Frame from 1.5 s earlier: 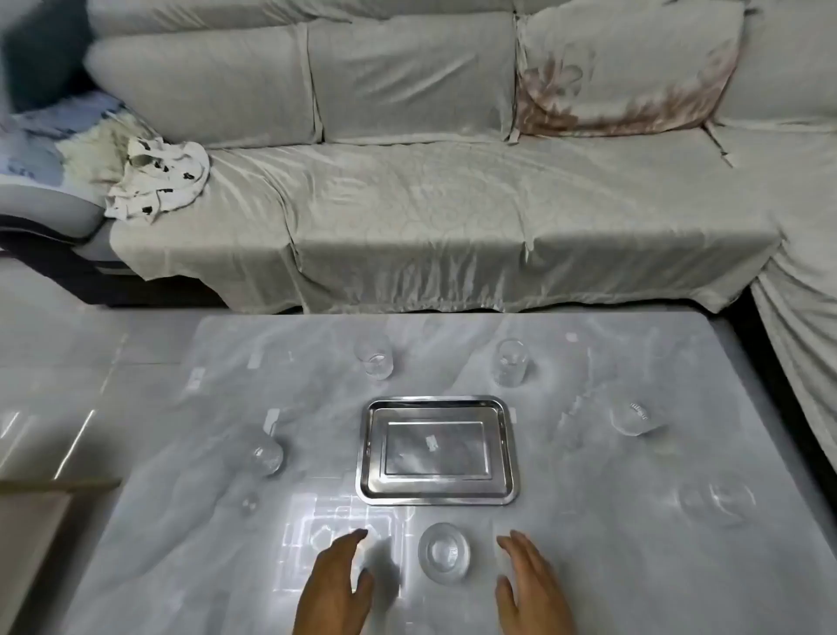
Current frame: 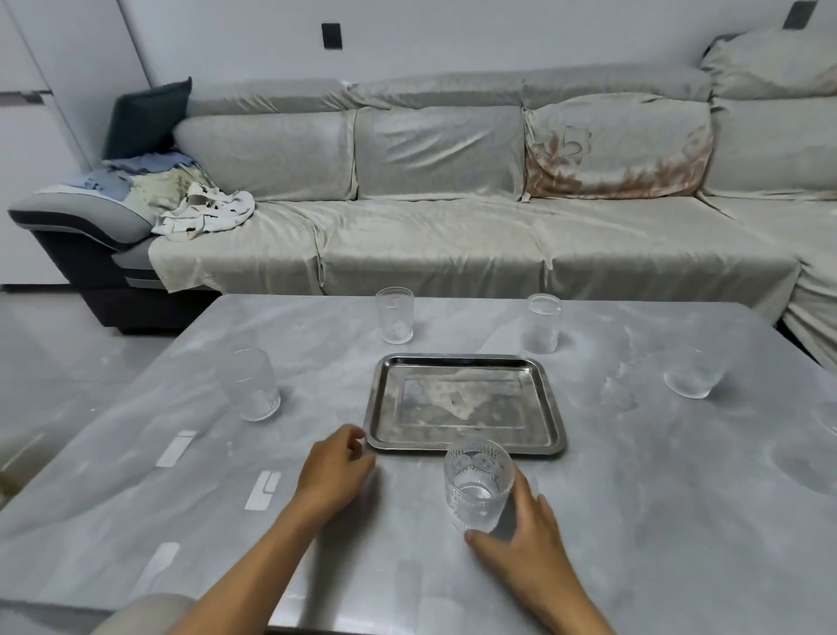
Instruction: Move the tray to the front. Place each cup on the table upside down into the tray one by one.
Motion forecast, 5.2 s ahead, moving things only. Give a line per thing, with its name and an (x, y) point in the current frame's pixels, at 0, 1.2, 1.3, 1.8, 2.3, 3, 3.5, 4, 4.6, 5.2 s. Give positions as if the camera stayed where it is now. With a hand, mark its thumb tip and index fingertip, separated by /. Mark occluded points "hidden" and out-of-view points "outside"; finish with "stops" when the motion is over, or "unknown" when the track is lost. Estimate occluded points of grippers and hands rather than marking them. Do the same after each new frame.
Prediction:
ribbed clear glass cup: (479, 486) (404, 362) (404, 361) (408, 356) stops
ribbed clear glass cup: (250, 385) (250, 385) (250, 385) (247, 383) (309, 350) (467, 364) (454, 362) stops
ribbed clear glass cup: (541, 323) (541, 323) (541, 323) (541, 323) (541, 323) (541, 323) (541, 323) (544, 319) (520, 356) (500, 363)
left hand: (374, 456)/(366, 437) (373, 425)/(380, 419) (374, 426)/(381, 421) (269, 384)/(225, 379) (334, 367)/(294, 331) (376, 402)/(381, 400) (382, 382)/(374, 365) (443, 350)/(447, 330) (441, 381)/(459, 349) (439, 385)/(458, 352)
right hand: (465, 531)/(499, 461) (389, 368)/(404, 338) (391, 370)/(404, 338) (413, 416)/(415, 385) (403, 381)/(403, 389) (446, 375)/(479, 339) (451, 375)/(480, 333) (524, 326)/(554, 312) (501, 364)/(532, 335) (481, 379)/(514, 342)

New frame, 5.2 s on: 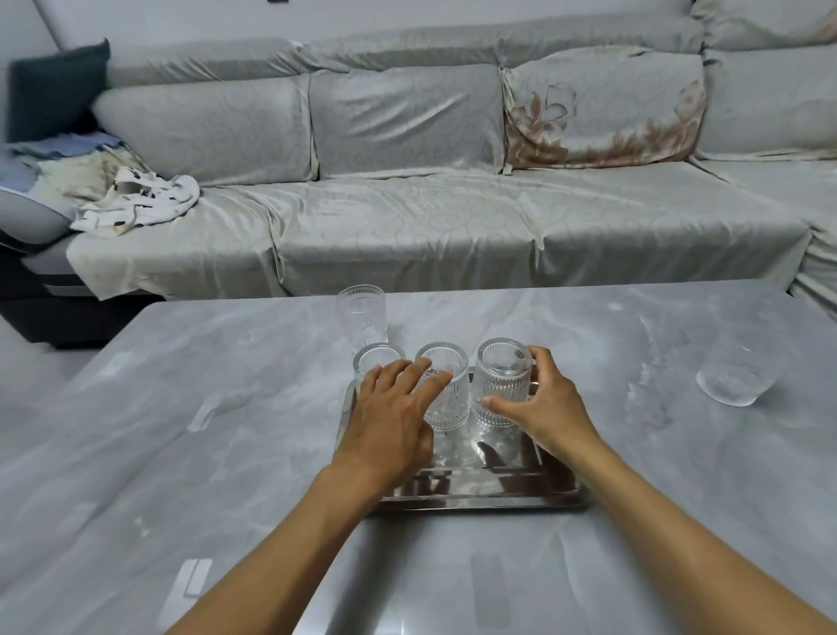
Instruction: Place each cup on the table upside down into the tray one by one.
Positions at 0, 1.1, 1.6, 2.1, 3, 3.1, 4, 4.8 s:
ribbed clear glass cup: (364, 317) (419, 390) (385, 441) (394, 449) (394, 449) (394, 449) (378, 444) (394, 456)
ribbed clear glass cup: (740, 367) (740, 367) (740, 367) (740, 367) (596, 342) (515, 378) (456, 441) (448, 440)
left hand: (423, 421)/(446, 374) (373, 430)/(382, 427) (381, 484)/(369, 424) (412, 419)/(415, 353) (586, 425)/(527, 356) (545, 425)/(484, 360) (375, 483)/(353, 430) (574, 474)/(565, 375)
right hand: (478, 405)/(516, 352) (426, 338)/(402, 356) (362, 467)/(396, 388) (483, 412)/(504, 374) (643, 354)/(648, 361) (580, 383)/(581, 388) (437, 475)/(477, 414) (658, 465)/(689, 412)

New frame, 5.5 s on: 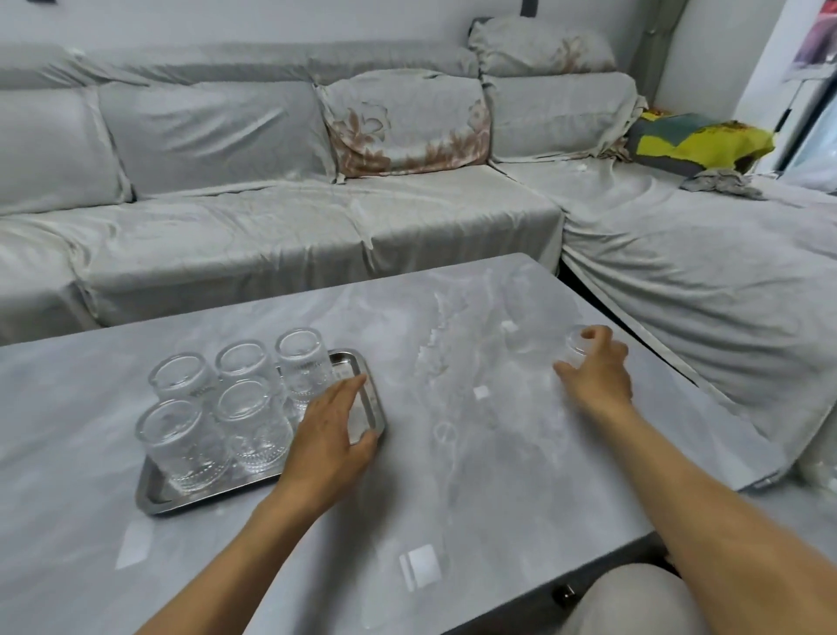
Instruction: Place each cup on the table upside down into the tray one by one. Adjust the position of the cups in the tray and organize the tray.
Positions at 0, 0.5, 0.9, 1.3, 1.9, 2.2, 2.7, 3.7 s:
ribbed clear glass cup: (582, 354) (348, 379) (300, 407) (290, 408) (307, 404) (303, 408) (303, 408) (314, 406)
left hand: (371, 429)/(364, 373) (191, 452)/(151, 411) (199, 470)/(163, 437) (192, 477)/(162, 438) (171, 478)/(180, 389) (146, 480)/(162, 389) (242, 388)/(245, 354) (137, 392)/(185, 394)
right hand: (560, 364)/(585, 343) (334, 390)/(356, 349) (293, 413)/(309, 373) (290, 424)/(305, 367) (337, 431)/(332, 352) (355, 421)/(335, 351) (239, 385)/(245, 356) (335, 349)/(311, 358)

